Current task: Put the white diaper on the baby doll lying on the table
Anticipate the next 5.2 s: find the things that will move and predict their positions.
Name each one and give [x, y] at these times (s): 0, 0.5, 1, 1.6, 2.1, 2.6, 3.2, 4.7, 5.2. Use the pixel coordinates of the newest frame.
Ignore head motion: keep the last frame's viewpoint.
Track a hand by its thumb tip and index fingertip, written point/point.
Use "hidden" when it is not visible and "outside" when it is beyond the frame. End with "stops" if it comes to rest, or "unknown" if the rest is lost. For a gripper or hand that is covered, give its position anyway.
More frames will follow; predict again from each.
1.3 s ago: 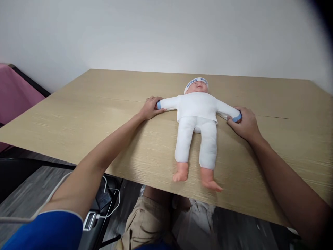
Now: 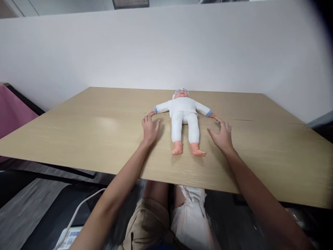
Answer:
baby doll in white outfit: [184, 113] [184, 113] [184, 113] [184, 113] [184, 113] [184, 113] [184, 113] [183, 105] [182, 103]
white diaper: [193, 214] [193, 214] [194, 217] outside [192, 232] [188, 208] [187, 189] [181, 144] [179, 132]
left hand: [159, 120]/[157, 113] [176, 223]/[175, 221] [196, 211]/[188, 211] outside/[200, 245] [191, 247]/[186, 209] [186, 216]/[185, 210] [170, 184]/[172, 187] [198, 108]/[201, 98] [197, 106]/[198, 98]
right hand: [209, 127]/[215, 118] [214, 227]/[216, 220] [202, 213]/[201, 213] outside/[206, 239] [198, 246]/[197, 216] [196, 218]/[206, 205] [176, 181]/[174, 162] [172, 127]/[172, 121] [179, 118]/[178, 119]

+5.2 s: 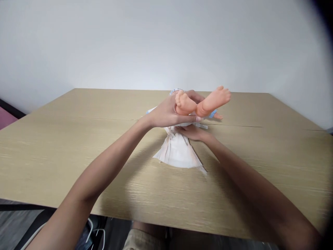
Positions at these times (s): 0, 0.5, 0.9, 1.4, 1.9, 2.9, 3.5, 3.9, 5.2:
baby doll in white outfit: [181, 113] [182, 122] [182, 126] [183, 125] [183, 128] [183, 128] [183, 132] [182, 134] [182, 137]
white diaper: [178, 146] [181, 152] [181, 152] [181, 152] [183, 153] [186, 140] [184, 141] [182, 142] [183, 145]
left hand: [204, 122]/[204, 109] [194, 148]/[200, 130] [160, 162]/[171, 153] [152, 155]/[170, 154] [163, 154]/[170, 154] [174, 132]/[169, 134] unknown
right hand: [178, 129]/[176, 128] [195, 140]/[196, 125] [210, 159]/[197, 152] [212, 161]/[196, 154] [203, 165]/[199, 156] [204, 139]/[198, 139] unknown

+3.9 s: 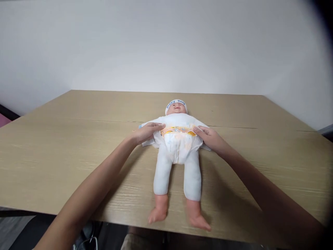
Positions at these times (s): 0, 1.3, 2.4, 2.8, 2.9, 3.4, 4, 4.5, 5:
left hand: [168, 125]/[167, 133] [197, 144]/[190, 130] [197, 148]/[190, 128] [175, 139]/[173, 125] [163, 134]/[161, 129] [155, 142]/[147, 144] [175, 128]/[164, 134] [171, 123]/[170, 130] [172, 128]/[168, 129]
right hand: [193, 129]/[193, 135] [204, 147]/[210, 149] [184, 130]/[192, 136] [196, 146]/[188, 132] [193, 140]/[185, 133] [169, 134]/[177, 133] [169, 135]/[179, 135] [172, 129]/[175, 135] [175, 132]/[179, 132]

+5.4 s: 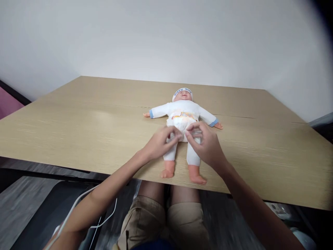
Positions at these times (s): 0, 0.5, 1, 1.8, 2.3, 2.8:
left hand: [181, 136]/[180, 137] [184, 142]/[177, 138] [180, 139]/[178, 136] [178, 139]/[170, 128] [181, 134]/[180, 133] [179, 133]/[174, 133]
right hand: [187, 132]/[189, 130] [187, 142]/[188, 143] [185, 144]/[186, 139] [189, 139]/[196, 136] [188, 135]/[190, 140] [191, 137]/[192, 137]

